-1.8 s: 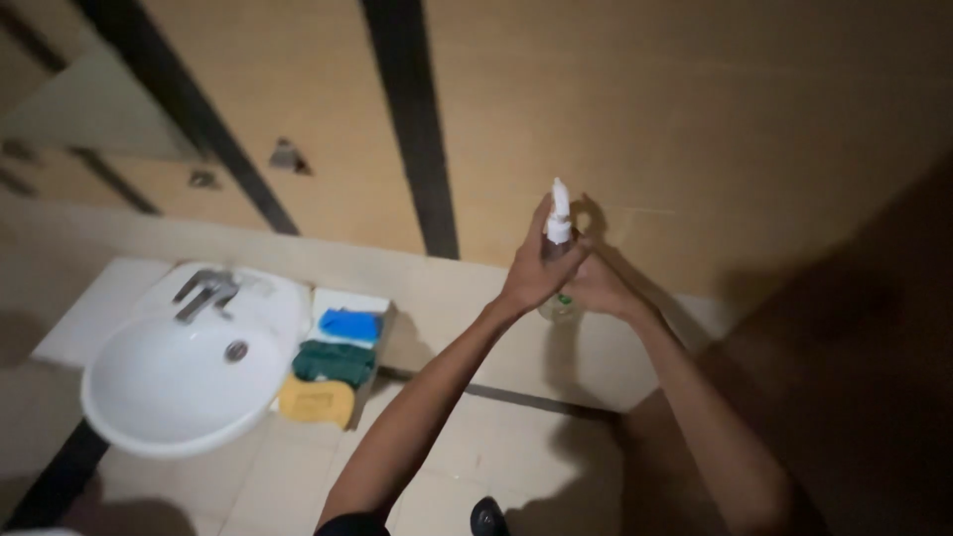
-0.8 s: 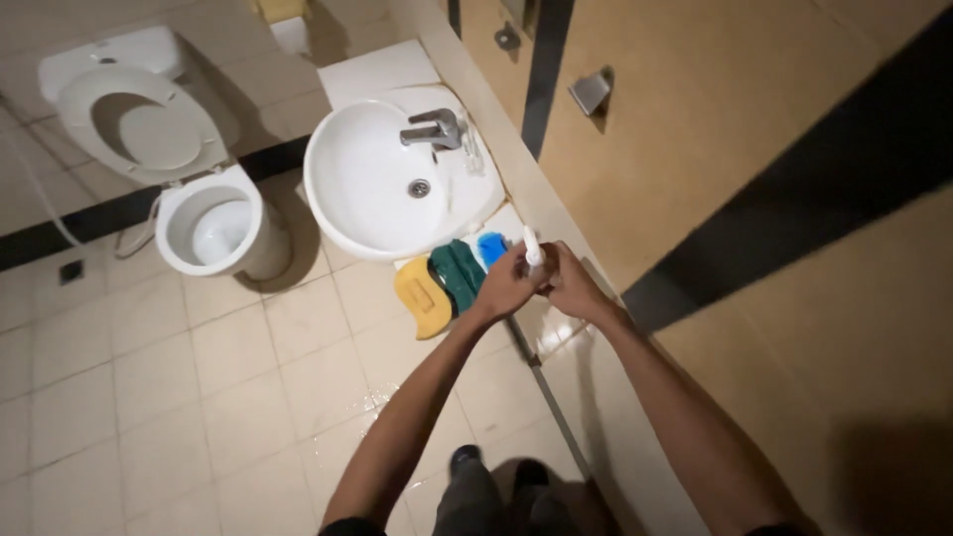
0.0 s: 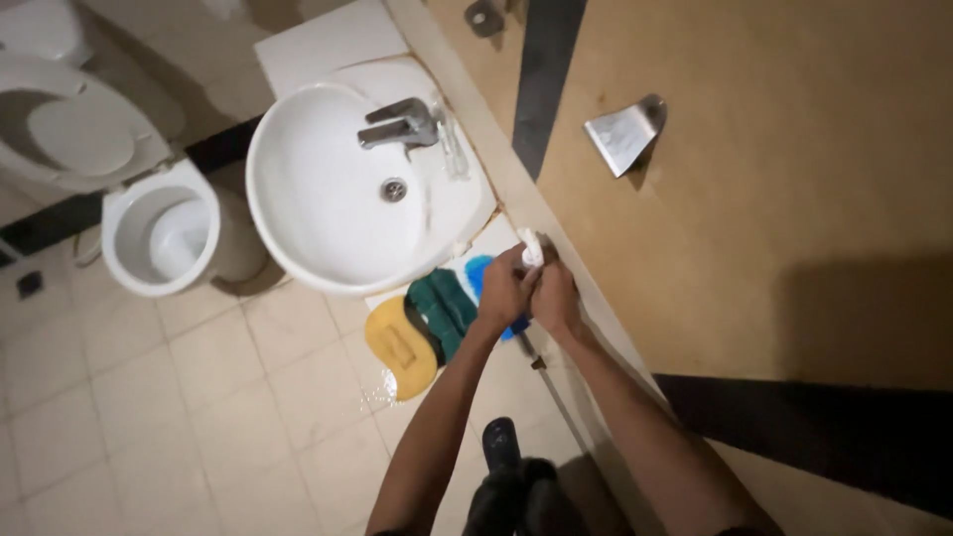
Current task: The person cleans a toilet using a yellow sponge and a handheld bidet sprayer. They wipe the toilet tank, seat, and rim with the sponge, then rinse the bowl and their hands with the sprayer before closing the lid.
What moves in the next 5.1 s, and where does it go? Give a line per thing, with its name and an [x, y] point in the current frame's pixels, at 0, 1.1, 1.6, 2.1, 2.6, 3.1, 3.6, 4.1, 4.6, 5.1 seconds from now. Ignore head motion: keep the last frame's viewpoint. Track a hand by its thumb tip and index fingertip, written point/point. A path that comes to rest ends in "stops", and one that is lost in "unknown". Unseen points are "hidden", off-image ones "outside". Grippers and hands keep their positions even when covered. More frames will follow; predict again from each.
clear spray bottle with white trigger: [529, 272] [532, 271] [532, 272] [530, 274] [532, 274] [559, 241] stops
left hand: [539, 269]/[534, 246] [538, 273]/[532, 244] [538, 273]/[534, 245] [538, 275]/[531, 243] [539, 281]/[522, 242] [522, 306]/[499, 258] [495, 379]/[473, 333] [378, 466]/[321, 443] [191, 520]/[122, 502] [202, 481]/[146, 458]
right hand: [532, 268]/[533, 247] [537, 273]/[534, 256] [538, 276]/[536, 277] [536, 287]/[536, 289] [536, 315]/[549, 263] [543, 316]/[555, 267] [520, 363]/[512, 315] [395, 430]/[366, 387] [231, 454]/[199, 412] [264, 414]/[248, 371]

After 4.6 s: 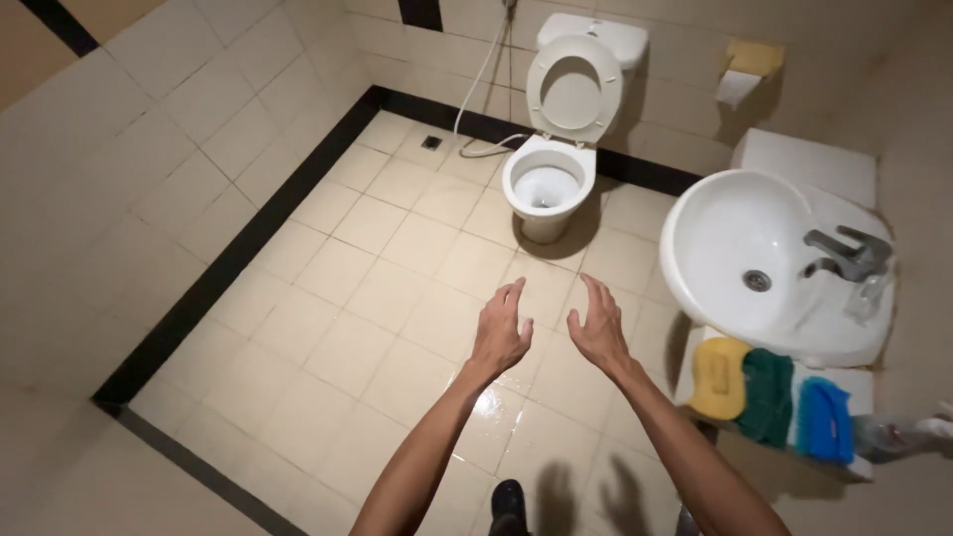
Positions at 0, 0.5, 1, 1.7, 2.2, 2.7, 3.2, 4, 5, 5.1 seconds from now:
yellow sponge: [718, 377] [718, 377] [718, 377] [718, 377] [746, 329] [735, 333] [652, 261] [390, 208] outside outside
left hand: [530, 322]/[520, 278] [543, 309]/[537, 269] [681, 398]/[684, 356] [738, 417]/[727, 355] [715, 371]/[721, 323] [728, 383]/[708, 323] [639, 303]/[620, 242] [392, 251]/[368, 191] [480, 9]/outside outside
right hand: [573, 312]/[585, 274] [595, 310]/[613, 279] [758, 424]/[794, 397] [759, 407]/[776, 377] [741, 353]/[750, 332] [731, 354]/[739, 335] [682, 283]/[669, 270] [417, 223]/[380, 176] outside outside

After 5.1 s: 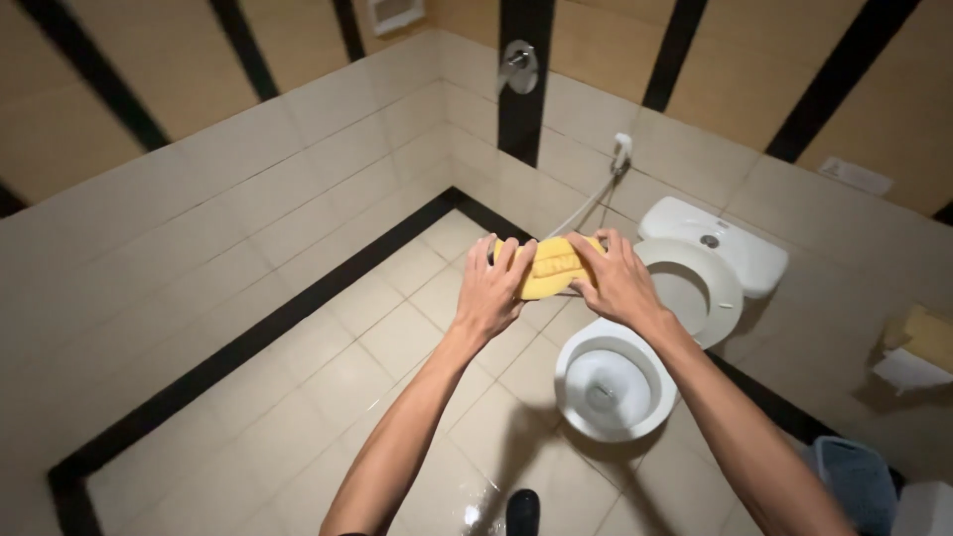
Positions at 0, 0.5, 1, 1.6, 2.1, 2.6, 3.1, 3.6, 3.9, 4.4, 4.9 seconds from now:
yellow sponge: [552, 265] [625, 195] [691, 148] [754, 152] [797, 185] [807, 176] [832, 153] stops
left hand: [522, 292]/[533, 243] [590, 239]/[608, 193] [647, 219]/[661, 172] [709, 246]/[709, 198] [733, 284]/[728, 245] [736, 270]/[715, 240] [717, 262]/[710, 242] [709, 253]/[706, 239] [696, 250]/[697, 218] [683, 256]/[677, 225] [674, 266]/[666, 236]
right hand: [575, 283]/[570, 236] [637, 241]/[641, 193] [693, 215]/[690, 175] [743, 242]/[737, 209] [773, 286]/[764, 250] [754, 266]/[772, 239] [726, 252]/[724, 243] [711, 254]/[712, 253] [719, 246]/[727, 234] [727, 258]/[745, 231] [726, 270]/[748, 239]

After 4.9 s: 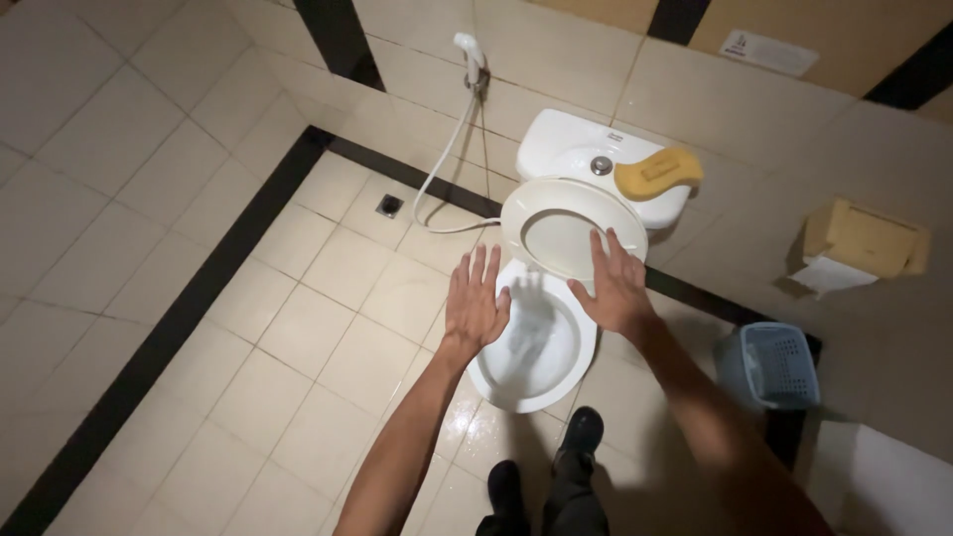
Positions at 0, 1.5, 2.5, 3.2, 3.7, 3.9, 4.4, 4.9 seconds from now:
yellow sponge: [658, 173] [658, 173] [658, 173] [658, 173] [658, 173] [658, 173] [658, 173] [861, 362]
left hand: [506, 292]/[492, 248] [503, 309]/[482, 265] [494, 339]/[452, 272] [546, 266]/[528, 205] [556, 208]/[547, 147] [595, 233]/[595, 173] [669, 319]/[676, 262] [738, 413]/[721, 343]
right hand: [570, 283]/[597, 231] [591, 289]/[616, 246] [656, 296]/[700, 227] [733, 260]/[787, 179] [743, 244]/[792, 175] [783, 250]/[804, 195] [787, 346]/[812, 279] [788, 409]/[801, 344]

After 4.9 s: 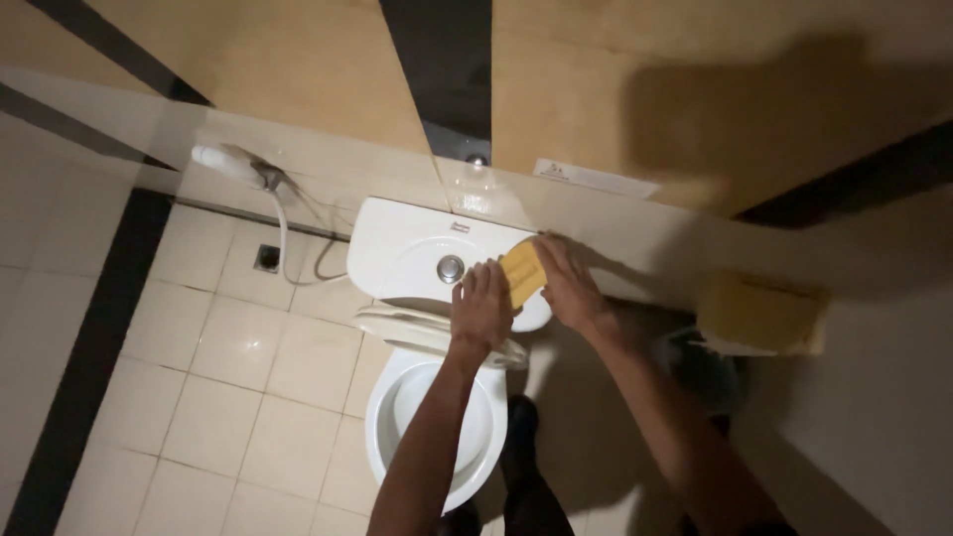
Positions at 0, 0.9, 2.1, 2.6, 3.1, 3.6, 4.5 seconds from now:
yellow sponge: [521, 271] [530, 301] [260, 160] [263, 186] [299, 183] [298, 173] [269, 223]
left hand: [518, 307]/[491, 260] [537, 338]/[507, 297] [253, 217]/[235, 152] [249, 227]/[241, 179] [288, 202]/[285, 173] [285, 179]/[284, 173] [271, 246]/[261, 238]
right hand: [548, 290]/[538, 240] [568, 315]/[553, 278] [295, 166]/[272, 128] [285, 202]/[269, 158] [312, 198]/[295, 168] [315, 184]/[305, 163] [287, 231]/[273, 211]

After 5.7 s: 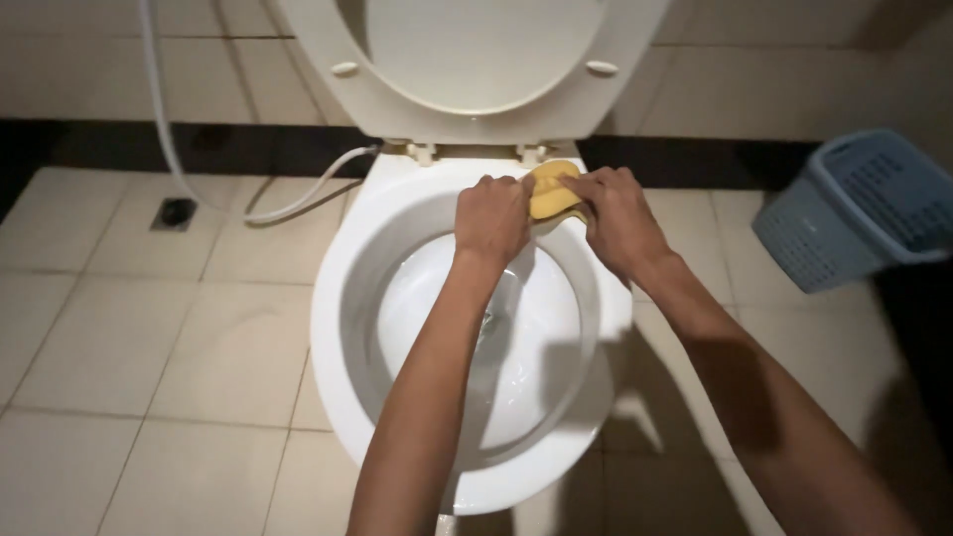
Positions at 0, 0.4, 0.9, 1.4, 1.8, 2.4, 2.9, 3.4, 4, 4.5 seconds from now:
yellow sponge: [552, 194] [617, 247] [616, 329] [544, 432] [411, 479] [416, 481] [365, 402] [370, 286] [566, 231] [646, 308]
left hand: [515, 209]/[521, 193] [591, 266]/[591, 243] [573, 344]/[585, 330] [501, 451]/[520, 420] [359, 506]/[387, 466] [379, 510]/[393, 471] [324, 432]/[341, 385] [344, 313]/[344, 278] [537, 247]/[544, 233] [618, 324]/[628, 306]
right hand: [579, 206]/[564, 179] [656, 261]/[638, 242] [652, 349]/[632, 326] [574, 458]/[566, 424] [446, 508]/[433, 470] [470, 502]/[435, 470] [401, 435]/[375, 388] [401, 304]/[374, 265] [597, 242]/[578, 214] [676, 327]/[662, 293]

